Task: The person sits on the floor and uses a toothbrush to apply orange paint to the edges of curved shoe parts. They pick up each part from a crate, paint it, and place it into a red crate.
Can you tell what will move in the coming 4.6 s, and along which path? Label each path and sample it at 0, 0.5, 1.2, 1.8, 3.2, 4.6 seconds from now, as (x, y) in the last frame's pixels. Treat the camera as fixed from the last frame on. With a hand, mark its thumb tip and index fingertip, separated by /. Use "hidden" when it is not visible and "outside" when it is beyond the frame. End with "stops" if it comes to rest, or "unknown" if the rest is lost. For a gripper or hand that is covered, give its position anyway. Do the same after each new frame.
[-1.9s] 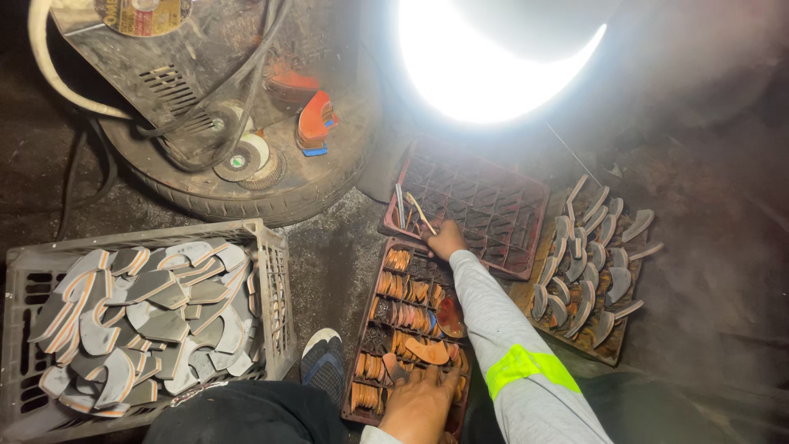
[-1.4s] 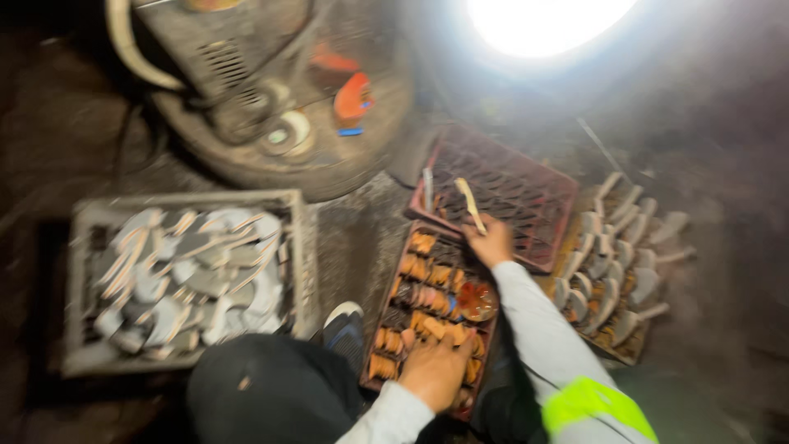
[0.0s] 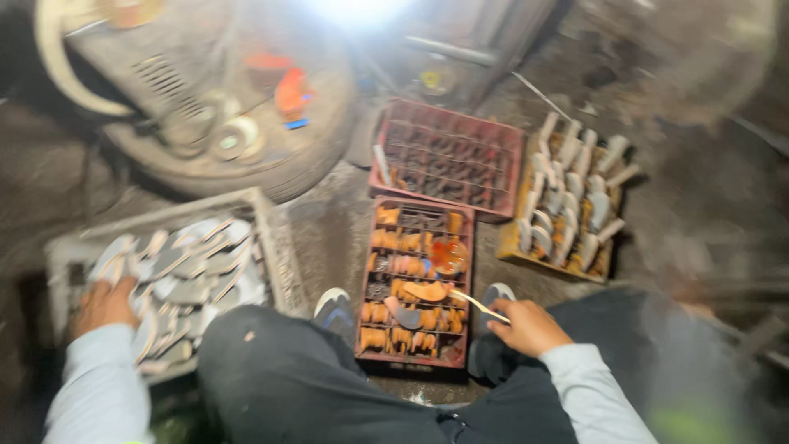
cream and red toothbrush: (486, 310) (480, 301) (461, 261) (467, 260) (492, 253) (515, 237)
grey and white curved layered shoe part: (118, 269) (103, 294) (76, 339) (199, 254) (443, 256) (446, 258)
left hand: (133, 318)/(134, 281) (143, 316)/(137, 285) (73, 334)/(79, 314) (215, 303)/(210, 265) (428, 281)/(446, 270) (430, 279)/(452, 270)
right hand: (492, 325)/(493, 311) (487, 318)/(491, 296) (477, 280)/(471, 251) (479, 260)/(477, 260) (507, 268)/(503, 261) (523, 254)/(519, 247)

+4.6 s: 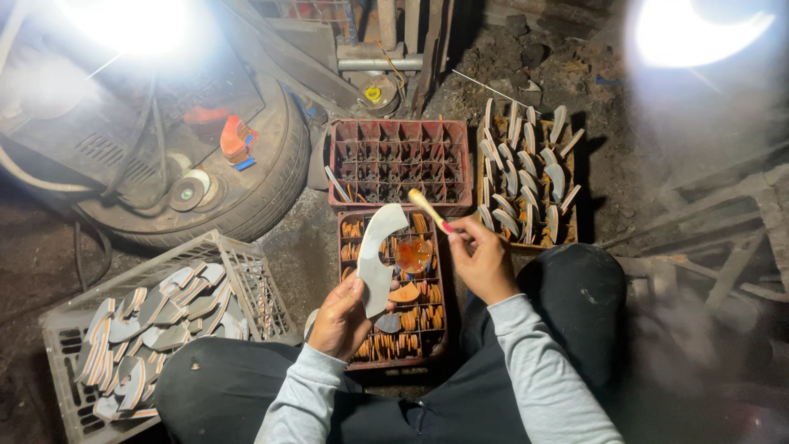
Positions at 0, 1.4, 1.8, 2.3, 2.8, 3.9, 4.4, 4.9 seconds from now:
cream and red toothbrush: (440, 222) (407, 261) (424, 260) (413, 254) (425, 257) (432, 231) (423, 257) (426, 256)
grey and white curved layered shoe part: (371, 255) (376, 264) (377, 265) (377, 263) (373, 260) (370, 251) (344, 254) (356, 250)
left hand: (357, 277)/(382, 265) (356, 279)/(385, 271) (359, 280)/(386, 275) (357, 279)/(384, 271) (357, 277)/(383, 269) (357, 286)/(376, 262) (345, 290)/(334, 259) (339, 270)/(337, 263)
right hand: (451, 236)/(446, 230) (426, 265)/(421, 258) (443, 264)/(439, 260) (436, 257)/(432, 253) (444, 261)/(439, 258) (445, 241)/(442, 237) (439, 266)/(433, 245) (441, 264)/(429, 241)

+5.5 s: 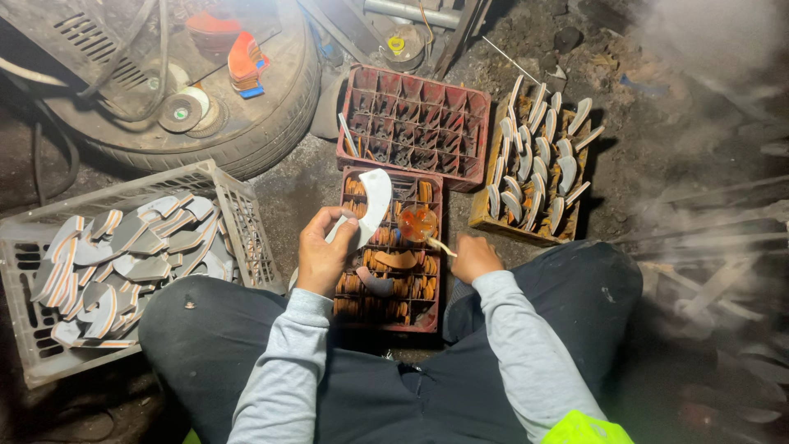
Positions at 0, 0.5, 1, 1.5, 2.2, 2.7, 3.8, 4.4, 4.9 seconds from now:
cream and red toothbrush: (445, 249) (467, 226) (447, 214) (462, 211) (455, 216) (453, 215) (465, 205) (413, 240) (419, 235)
grey and white curved layered shoe part: (372, 211) (372, 216) (389, 227) (400, 235) (402, 238) (402, 240) (390, 223) stops
left hand: (352, 220)/(353, 217) (341, 214)/(352, 221) (354, 220)/(364, 228) (363, 226)/(374, 233) (366, 232)/(375, 238) (369, 232)/(374, 236) (353, 219)/(366, 229) stops
right hand: (459, 259)/(460, 252) (488, 235)/(483, 237) (461, 222)/(460, 215) (471, 222)/(469, 212) (464, 228)/(461, 222) (464, 227)/(461, 221) (474, 215)/(473, 208) (429, 248)/(428, 238) (434, 242)/(430, 234)

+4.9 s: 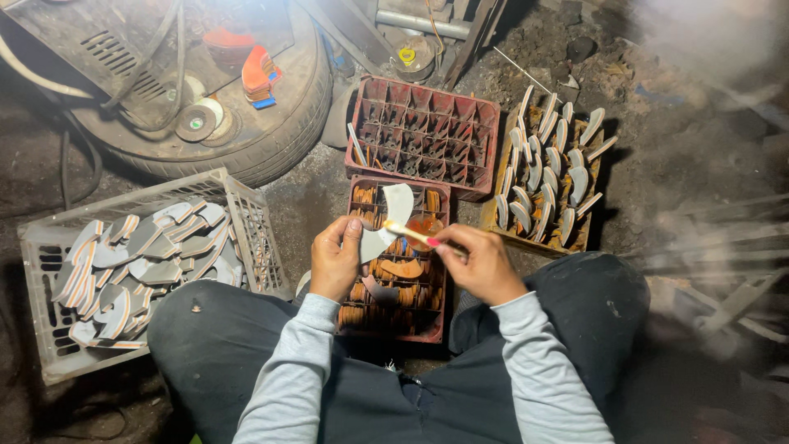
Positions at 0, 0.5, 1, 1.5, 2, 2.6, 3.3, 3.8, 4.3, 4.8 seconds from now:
cream and red toothbrush: (424, 239) (420, 248) (423, 241) (427, 232) (420, 234) (432, 236) (461, 220) (441, 221) (433, 204) (388, 145)
grey and white curved layered shoe part: (391, 224) (386, 221) (383, 215) (385, 211) (388, 215) (398, 220) (412, 245) (408, 229) (419, 202) (386, 133)
left hand: (356, 219)/(369, 228) (356, 219)/(368, 225) (351, 217)/(361, 220) (353, 218)/(362, 220) (357, 217)/(363, 216) (364, 226)/(375, 230) (381, 240)/(388, 244) (387, 242)/(394, 236) (381, 235)/(369, 219) (402, 261)/(396, 253)
right hand: (439, 247)/(435, 239) (437, 254)/(435, 247) (439, 251)/(439, 247) (442, 245)/(441, 240) (438, 248)/(435, 243) (447, 245)/(444, 240) (478, 227)/(477, 224) (430, 243)/(429, 231) (423, 225)/(427, 223) (389, 152)/(394, 150)

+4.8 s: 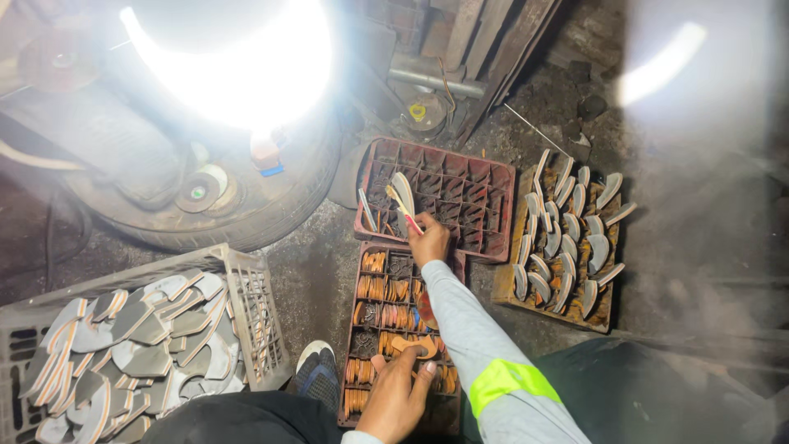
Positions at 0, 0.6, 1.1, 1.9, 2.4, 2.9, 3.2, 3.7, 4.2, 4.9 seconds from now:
cream and red toothbrush: (407, 213) (398, 227) (411, 223) (479, 304) (457, 307) (465, 315) (470, 334) (471, 373) (461, 346) (467, 351)
grey and white curved layered shoe part: (404, 197) (395, 213) stops
orange curved shoe part: (415, 347) (415, 347) (415, 347) (429, 339) (433, 338) (422, 351) (394, 315) (370, 337) (406, 341) (407, 337)
left hand: (429, 364)/(420, 349) (433, 360)/(420, 350) (435, 373)/(418, 380) (413, 349)/(420, 332) (415, 344)/(417, 334) (409, 357)/(407, 342) (388, 324)/(388, 310) (360, 341)/(369, 314) (387, 344)/(402, 318) (385, 342)/(402, 318)
right hand: (408, 221)/(414, 218) (402, 233)/(405, 231) (420, 238)/(418, 228) (493, 318)/(489, 312) (477, 326)/(465, 293) (477, 319)/(478, 314) (483, 345)/(491, 340) (496, 386)/(486, 382) (481, 356)/(473, 352) (488, 365)/(482, 354)

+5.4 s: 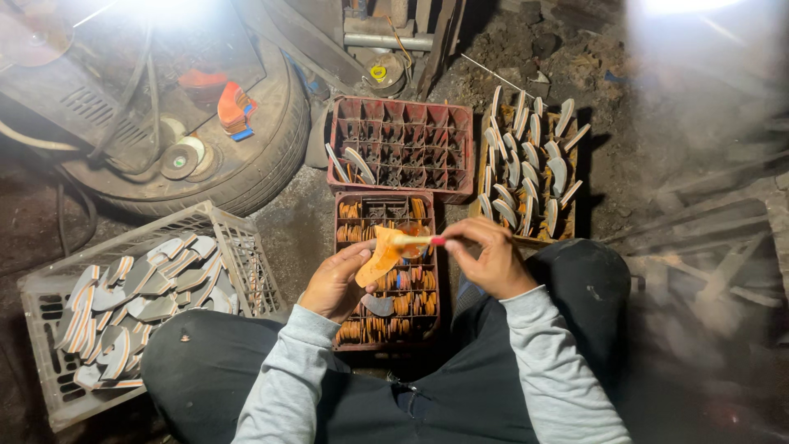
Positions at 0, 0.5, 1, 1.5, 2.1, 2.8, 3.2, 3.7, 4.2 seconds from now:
cream and red toothbrush: (428, 241) (424, 253) (428, 235) (416, 251) (409, 260) (405, 259) (418, 248) (442, 205) (431, 222)
orange curved shoe part: (383, 255) (390, 261) (389, 257) (378, 249) (381, 249) (367, 243) (372, 242) (385, 249) (386, 251)
left hand: (364, 253)/(384, 242) (373, 256)/(392, 249) (371, 257)/(385, 253) (356, 247)/(368, 244) (361, 247)/(375, 244) (346, 241)/(363, 233) (350, 242)/(365, 235) (366, 250)/(384, 236) (364, 261)/(379, 232)
right hand: (449, 244)/(445, 240) (445, 254)/(440, 247) (445, 244)/(443, 239) (435, 254)/(430, 247) (429, 259)/(425, 254) (425, 262)/(421, 254) (441, 253)/(436, 246) (456, 226)/(445, 227) (424, 246)/(430, 266)

